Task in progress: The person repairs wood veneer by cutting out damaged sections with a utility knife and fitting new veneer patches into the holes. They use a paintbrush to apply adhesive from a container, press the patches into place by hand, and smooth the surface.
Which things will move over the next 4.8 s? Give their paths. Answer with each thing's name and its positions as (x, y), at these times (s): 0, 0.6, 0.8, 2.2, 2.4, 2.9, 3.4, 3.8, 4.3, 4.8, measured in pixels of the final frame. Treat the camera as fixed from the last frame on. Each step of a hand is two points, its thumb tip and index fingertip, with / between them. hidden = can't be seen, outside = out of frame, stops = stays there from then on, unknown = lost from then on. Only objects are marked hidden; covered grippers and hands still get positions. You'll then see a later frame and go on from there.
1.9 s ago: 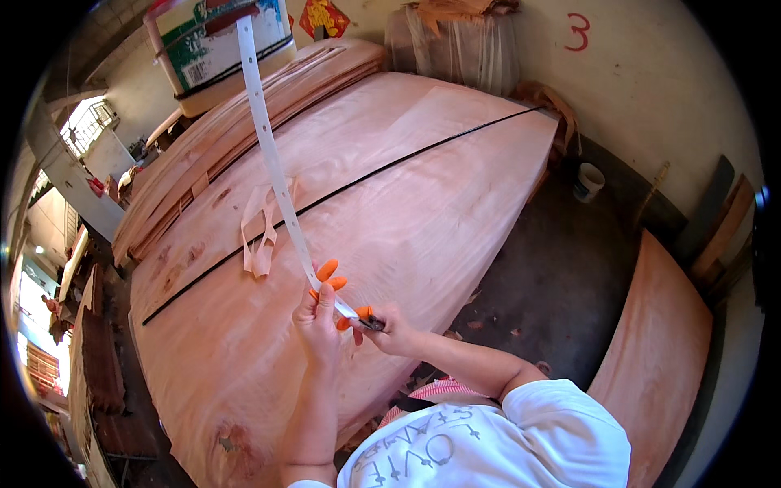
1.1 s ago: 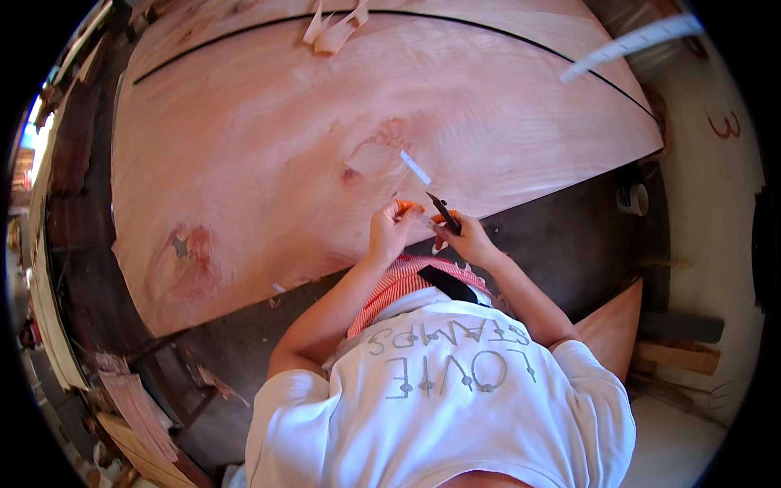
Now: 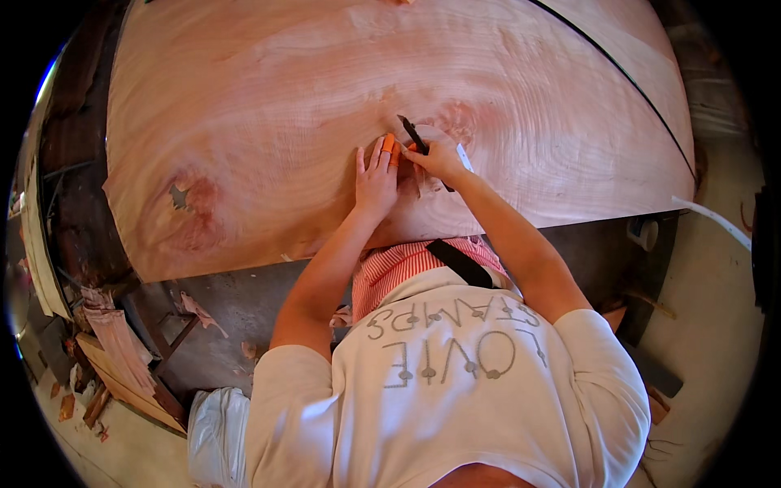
black utility knife: (417, 140) (437, 130) (442, 131) (463, 265) (457, 320) (402, 357) (256, 311) (193, 286) (121, 262) (154, 308)
short white tape piece: (402, 146) (424, 130) (428, 131) (393, 144) (393, 144) (393, 144) hidden hidden hidden hidden
left hand: (403, 178)/(396, 149) (413, 148)/(419, 128) (414, 146)/(420, 128) (285, 260)/(263, 247) (287, 309)/(270, 298) (292, 352)/(283, 343) (227, 357)/(220, 350) (199, 349)/(198, 345) (142, 351)/(140, 350) (124, 344)/(117, 342)
right hand: (410, 154)/(412, 158) (424, 136)/(426, 148) (442, 140)/(444, 148) (454, 275)/(449, 273) (451, 331)/(452, 331) (401, 372)/(407, 365) (262, 323)/(266, 318) (197, 294)/(200, 291) (126, 270)/(130, 267) (158, 317)/(161, 314)

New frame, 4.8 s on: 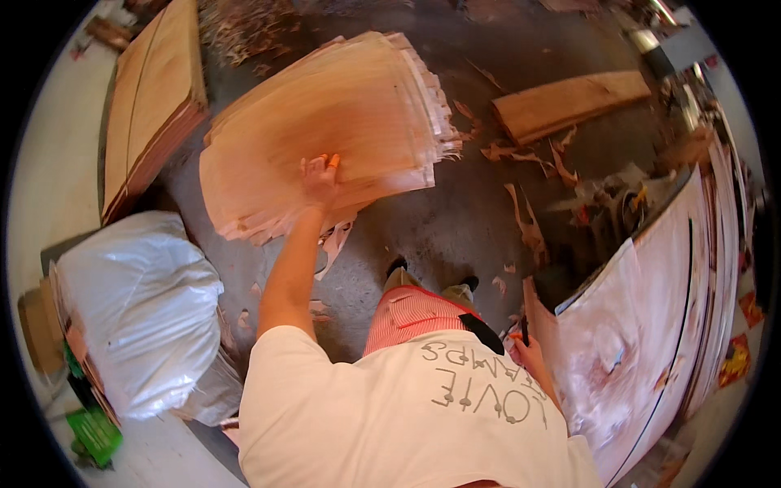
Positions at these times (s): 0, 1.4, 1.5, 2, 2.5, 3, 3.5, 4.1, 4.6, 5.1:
black utility knife: (525, 331) (503, 415) (504, 416) (544, 422) (605, 394) (615, 371) (603, 403) (612, 376) (601, 348) (586, 371)
small rectangular veneer sheet: (317, 137) (544, 188) (571, 204) (666, 316) (588, 349) (576, 355) (568, 373) (578, 344) stops
left hand: (333, 178)/(333, 158) (594, 189)/(585, 177) (623, 198)/(620, 185) (660, 327)/(661, 326) (583, 387)/(587, 384) (573, 389)/(580, 378) (594, 349)/(595, 342) (614, 330)/(618, 326) (609, 332)/(616, 323) (609, 337)/(616, 325)
right hand: (516, 340)/(513, 337) (497, 417)/(493, 417) (499, 418)/(495, 418) (539, 422)/(537, 420) (609, 389)/(605, 386) (611, 371)/(609, 371) (601, 396)/(600, 396) (610, 374)/(611, 376) (596, 364)/(595, 360) (586, 383)/(587, 371)

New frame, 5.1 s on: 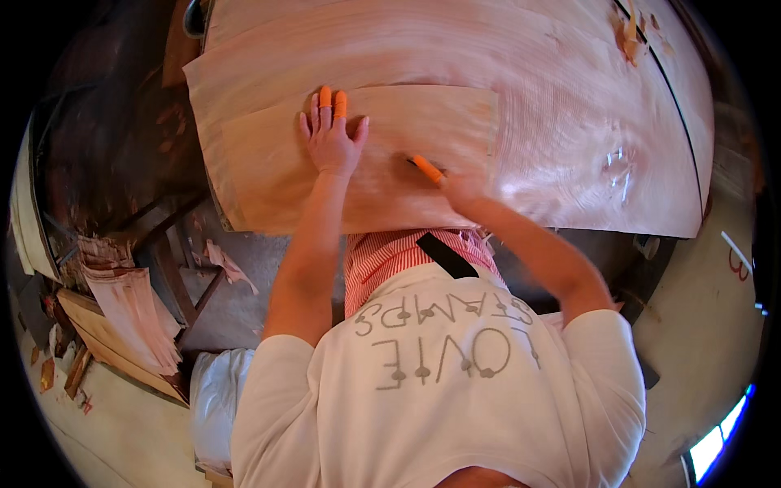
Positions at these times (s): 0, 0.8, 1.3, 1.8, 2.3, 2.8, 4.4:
black utility knife: (427, 168) (391, 97) (421, 84) (462, 102) (489, 171) (511, 92) (532, 227)
small rectangular veneer sheet: (364, 159) (364, 159) (364, 159) (364, 159) (364, 159) (370, 157) (367, 201)
left hand: (361, 119)/(342, 97) (367, 122)/(338, 97) (375, 122)/(362, 96) (413, 128)/(413, 98) (413, 130)/(414, 98) (410, 130)/(418, 108) (288, 125)/(291, 114)
right hand: (447, 183)/(432, 166) (427, 88)/(390, 96) (460, 85)/(413, 82) (482, 118)/(464, 101) (492, 187)/(494, 184) (498, 104)/(508, 89) (525, 218)/(531, 203)

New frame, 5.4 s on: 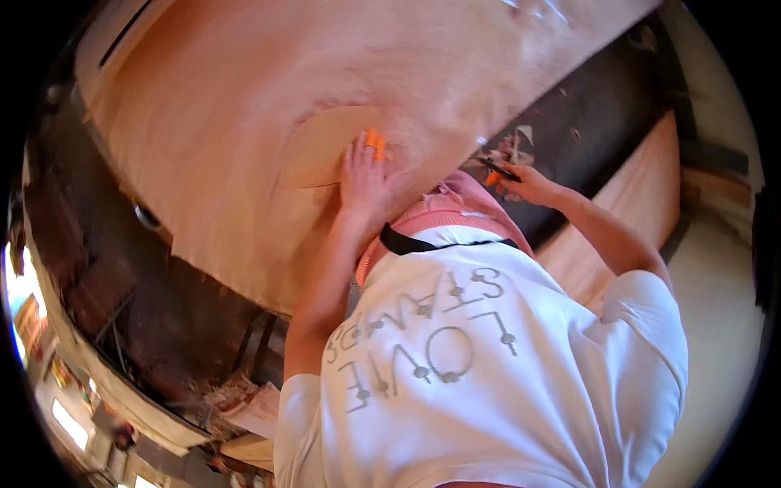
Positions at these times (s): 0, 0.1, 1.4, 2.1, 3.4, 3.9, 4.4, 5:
black utility knife: (500, 170) (515, 185) (493, 211) (492, 195) (425, 109) (408, 104) (525, 181) (642, 466)
short white tape strip: hidden hidden (481, 219) (482, 221) (399, 115) (390, 117) stops
left hand: (402, 176)/(386, 142) (408, 175)/(392, 141) (400, 173)/(388, 140) (398, 173)/(386, 139) (399, 164)/(388, 139) (396, 144)/(384, 122) (439, 203)/(436, 193) (397, 246)/(393, 238)
right hand: (502, 180)/(493, 177) (516, 198)/(507, 196) (503, 228)/(495, 220) (494, 223)/(492, 219) (409, 121)/(412, 121) (396, 120)/(401, 121) (528, 163)/(510, 163) outside/(675, 478)

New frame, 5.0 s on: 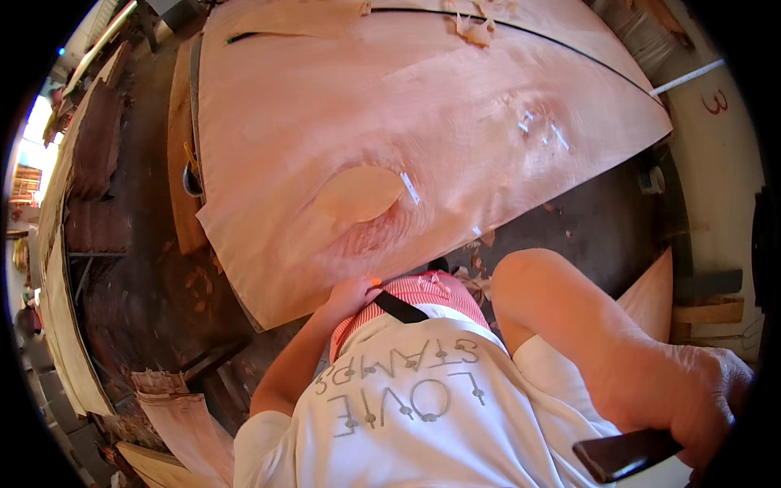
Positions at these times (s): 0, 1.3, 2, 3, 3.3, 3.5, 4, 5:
black utility knife: (635, 451) (737, 219) (669, 95) (496, 165) (431, 201) (416, 210) (394, 206) (330, 194)
long white perforated tape strip: (687, 77) (687, 77) (701, 63) (700, 76) hidden hidden hidden hidden
short white tape piece: hidden hidden hidden (489, 175) (421, 211) (392, 225) (373, 225) (310, 211)
left hand: (379, 293)/(377, 288) (435, 253)/(436, 253) (427, 264)/(428, 267) (460, 219)/(452, 215) (421, 215)/(420, 213) (385, 226)/(383, 220) (336, 227)/(320, 214) (330, 229)/(314, 212)
right hand: (679, 463)/(694, 450) (752, 237)/(758, 239) (671, 78)/(664, 71) (492, 179)/(476, 167) (426, 213)/(414, 198) (415, 226)/(415, 225) (393, 223)/(398, 226) (326, 210)/(334, 212)

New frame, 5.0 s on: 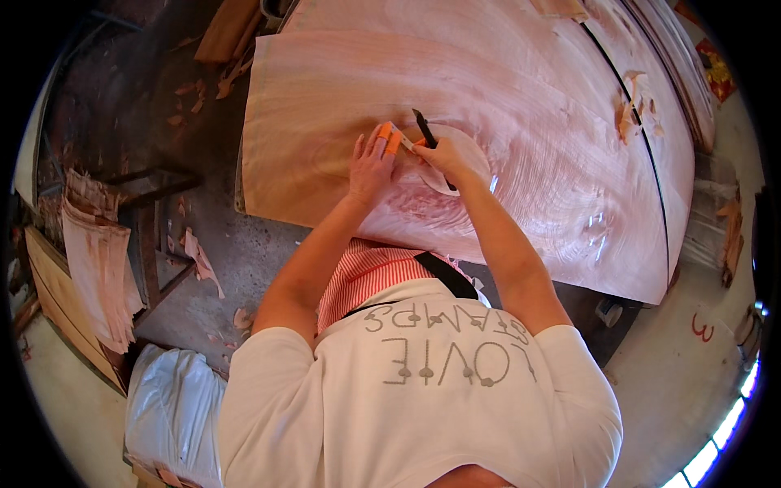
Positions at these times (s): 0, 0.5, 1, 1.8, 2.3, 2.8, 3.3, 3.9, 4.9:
black utility knife: (428, 137) (481, 140) (484, 142) (466, 224) (443, 262) (390, 253) (374, 224) (334, 125) (340, 122)
oval veneer patch: (447, 159) (447, 159) (447, 159) (447, 159) (447, 159) (447, 166) (447, 161) (446, 156) (438, 130)
left hand: (397, 165)/(398, 138) (402, 160)/(401, 134) (461, 153)/(470, 134) (431, 228)/(442, 202) (380, 183)/(381, 151) (314, 189)/(312, 150) (280, 151)/(297, 124) (252, 44)/(264, 32) outside
right hand: (412, 148)/(415, 154) (464, 140)/(460, 146) (477, 153)/(479, 157) (454, 221)/(447, 233) (433, 259)/(425, 261) (379, 251)/(373, 248) (366, 226)/(374, 216) (334, 123)/(354, 107) (331, 120)/(351, 127)

